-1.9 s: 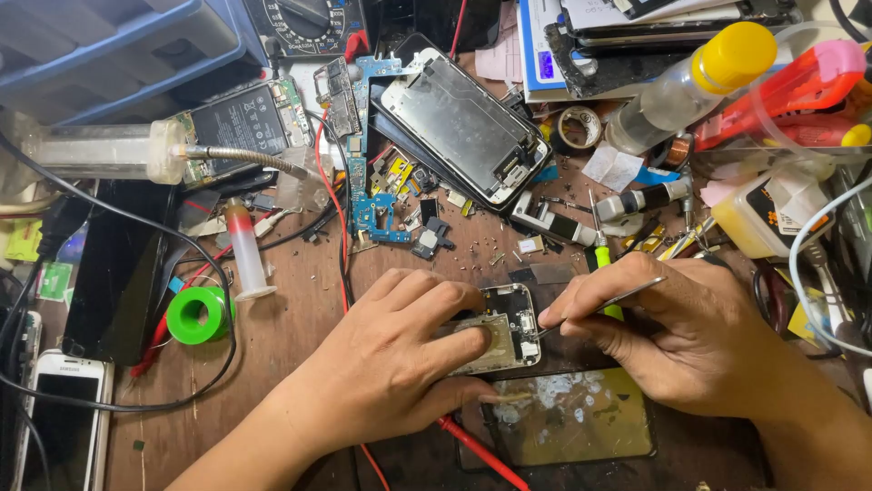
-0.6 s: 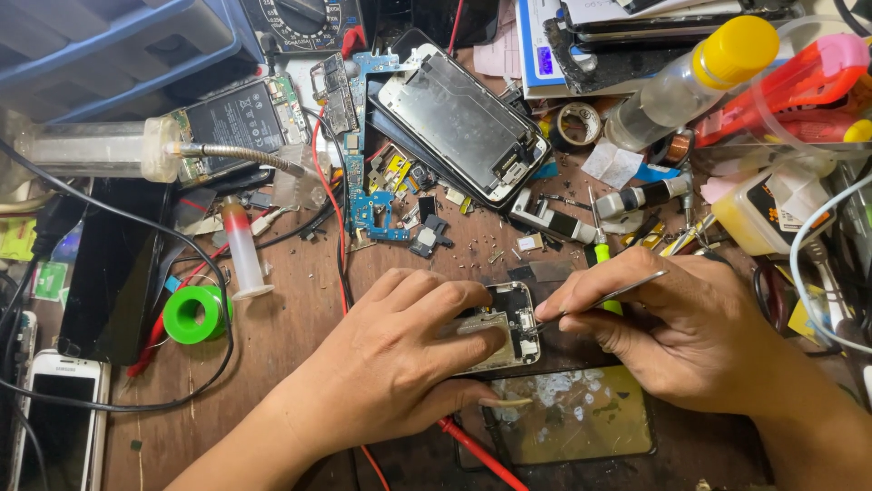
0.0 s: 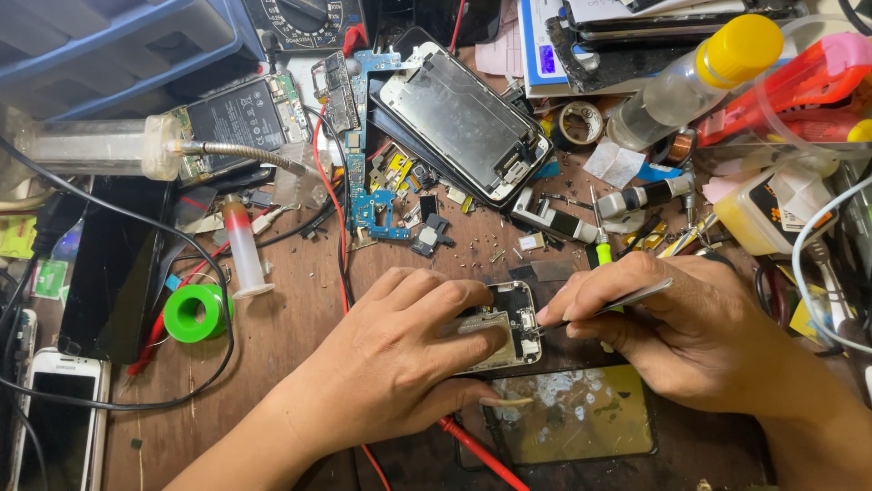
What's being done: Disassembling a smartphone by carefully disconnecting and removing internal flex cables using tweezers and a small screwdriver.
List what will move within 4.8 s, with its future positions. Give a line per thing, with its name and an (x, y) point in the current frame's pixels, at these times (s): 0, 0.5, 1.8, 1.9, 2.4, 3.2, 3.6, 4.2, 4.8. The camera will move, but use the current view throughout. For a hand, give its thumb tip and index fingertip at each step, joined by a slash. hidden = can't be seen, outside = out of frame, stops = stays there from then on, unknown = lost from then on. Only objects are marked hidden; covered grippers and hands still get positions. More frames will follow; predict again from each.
metal tweezers: (606, 304) (605, 296) (604, 267) (601, 271) (596, 276) (629, 278) (633, 300) (619, 311) (624, 294)
left hand: (502, 393)/(499, 340) (503, 393)/(498, 339) (513, 334)/(501, 346) (513, 330)/(503, 341) (521, 349)/(506, 353) (517, 361)/(511, 347) (518, 362)/(509, 352) (524, 365)/(508, 353) (517, 361)/(507, 350)
right hand: (577, 326)/(575, 314) (570, 325)/(572, 302) (574, 293)/(588, 268) (568, 299)/(578, 271) (561, 303)/(568, 280) (588, 314)/(600, 280) (592, 334)/(601, 304) (579, 347)/(589, 316) (579, 333)/(587, 305)

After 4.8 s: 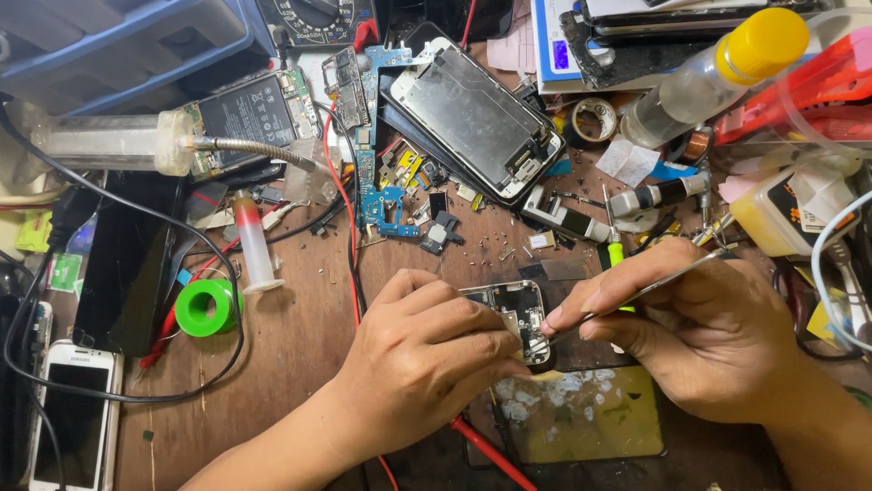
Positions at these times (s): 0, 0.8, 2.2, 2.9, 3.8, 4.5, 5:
metal tweezers: (636, 293) (614, 294) (566, 372) (597, 368) (667, 379) (669, 324) (658, 261)
left hand: (526, 359)/(517, 348) (535, 386)/(521, 348) (502, 340)/(499, 327) (495, 343)/(502, 338) (504, 357)/(501, 348) (503, 351)/(505, 337) (506, 344)/(511, 327)
right hand: (590, 332)/(599, 304) (583, 319)/(586, 304) (596, 417)/(546, 359) (671, 438)/(622, 374) (659, 429)/(634, 371) (606, 332)/(629, 316) (615, 279)/(638, 252)

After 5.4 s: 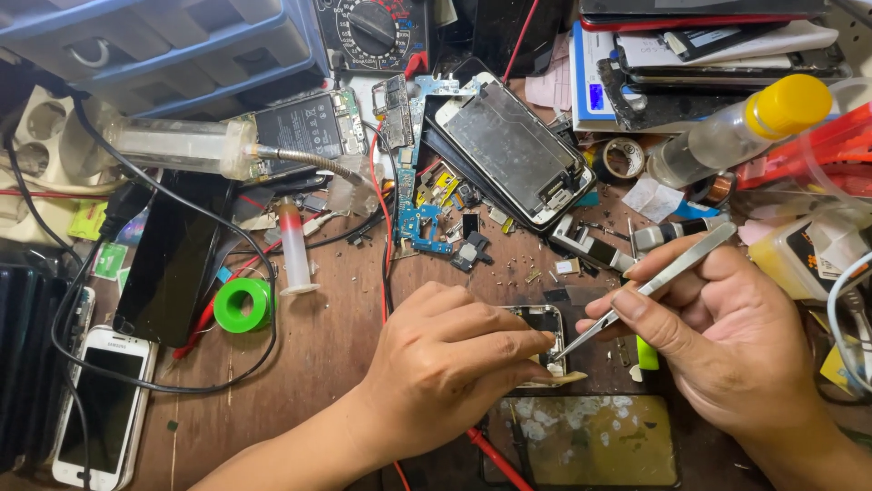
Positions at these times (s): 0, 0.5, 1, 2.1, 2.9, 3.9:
metal tweezers: (646, 291) (637, 295) (686, 309) (676, 324) (657, 321) (659, 321)
left hand: (544, 363)/(551, 343) (550, 366)/(546, 361) (535, 365)/(534, 362) (537, 359)/(532, 352) (536, 351)/(523, 359) (536, 348)/(527, 351)
right hand: (623, 300)/(636, 274) (615, 304)/(626, 286) (661, 326)/(685, 289) (630, 346)/(658, 316) (609, 337)/(606, 322) (607, 334)/(600, 320)

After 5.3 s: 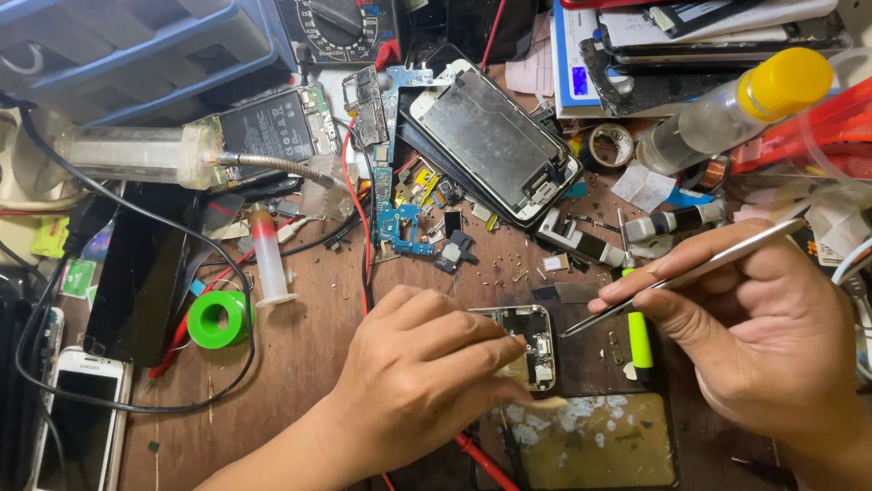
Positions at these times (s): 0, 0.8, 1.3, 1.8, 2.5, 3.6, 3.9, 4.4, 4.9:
metal tweezers: (638, 300) (602, 288) (597, 285) (578, 287) (572, 290) (600, 298) (592, 297) (599, 295) (591, 297)
left hand: (535, 390)/(518, 349) (521, 382)/(536, 374) (527, 375)/(530, 370) (535, 390)/(535, 373) stops
right hand: (634, 293)/(640, 285) (586, 308)/(581, 293) (577, 305)/(576, 287) (563, 306)/(559, 283) (560, 314)/(552, 288) (570, 326)/(577, 315) (568, 327)/(567, 311) (570, 320)/(575, 301) (567, 326)/(568, 306)

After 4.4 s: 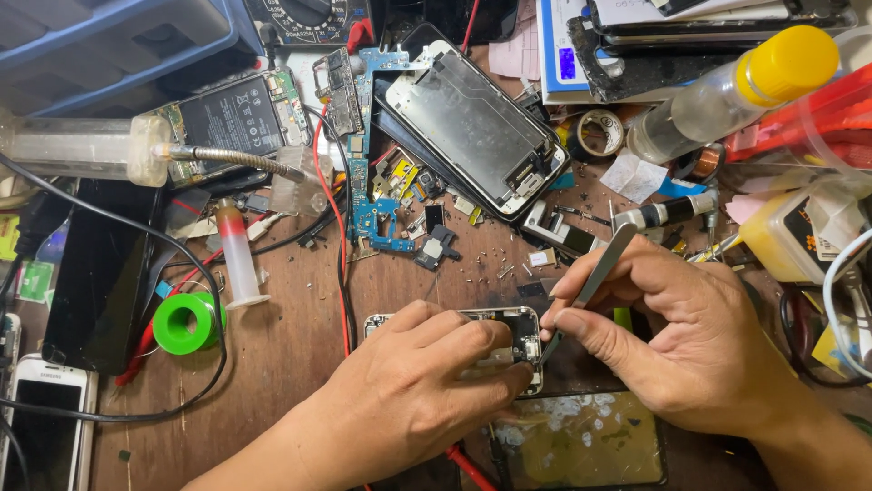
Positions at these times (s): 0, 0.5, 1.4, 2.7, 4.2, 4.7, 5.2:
metal tweezers: (586, 293) (578, 295) (574, 303) hidden (636, 380) (635, 382) (640, 374)
left hand: (522, 402)/(525, 378) (523, 400)/(524, 379) (518, 399)/(515, 379) (494, 393)/(477, 364) (521, 457)/(512, 386) stops
right hand: (556, 320)/(561, 299) (553, 326)/(554, 305) (549, 334)/(553, 316) (607, 310)/(629, 287) (569, 385)/(555, 353) (570, 387)/(554, 356) (577, 383)/(558, 349)

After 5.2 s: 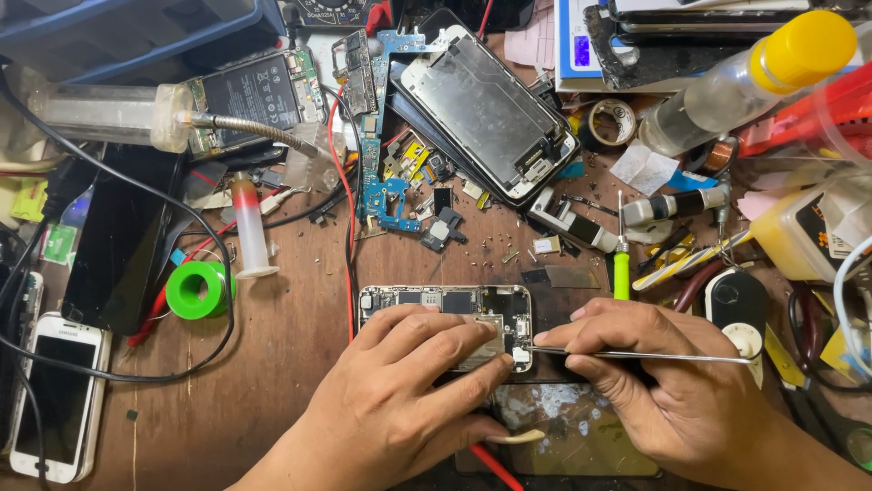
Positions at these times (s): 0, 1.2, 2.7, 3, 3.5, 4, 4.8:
metal tweezers: (638, 356) (647, 359) (702, 240) (698, 211) stops
small neon-green screwdriver: (621, 270) (621, 270) (621, 270) (621, 270) (618, 286) (620, 278) (617, 308)
left hand: (516, 433)/(508, 365) (514, 433)/(505, 366) (447, 417)/(430, 365) (458, 354)/(405, 347) (437, 340)/(400, 333) (446, 340)/(406, 331) (443, 344)/(416, 325)
right hand: (575, 366)/(558, 332) (581, 363)/(565, 337) (699, 273)/(691, 235) (664, 303)/(634, 272) (663, 311)/(598, 309) (626, 338)/(605, 327) (590, 333)/(614, 292)

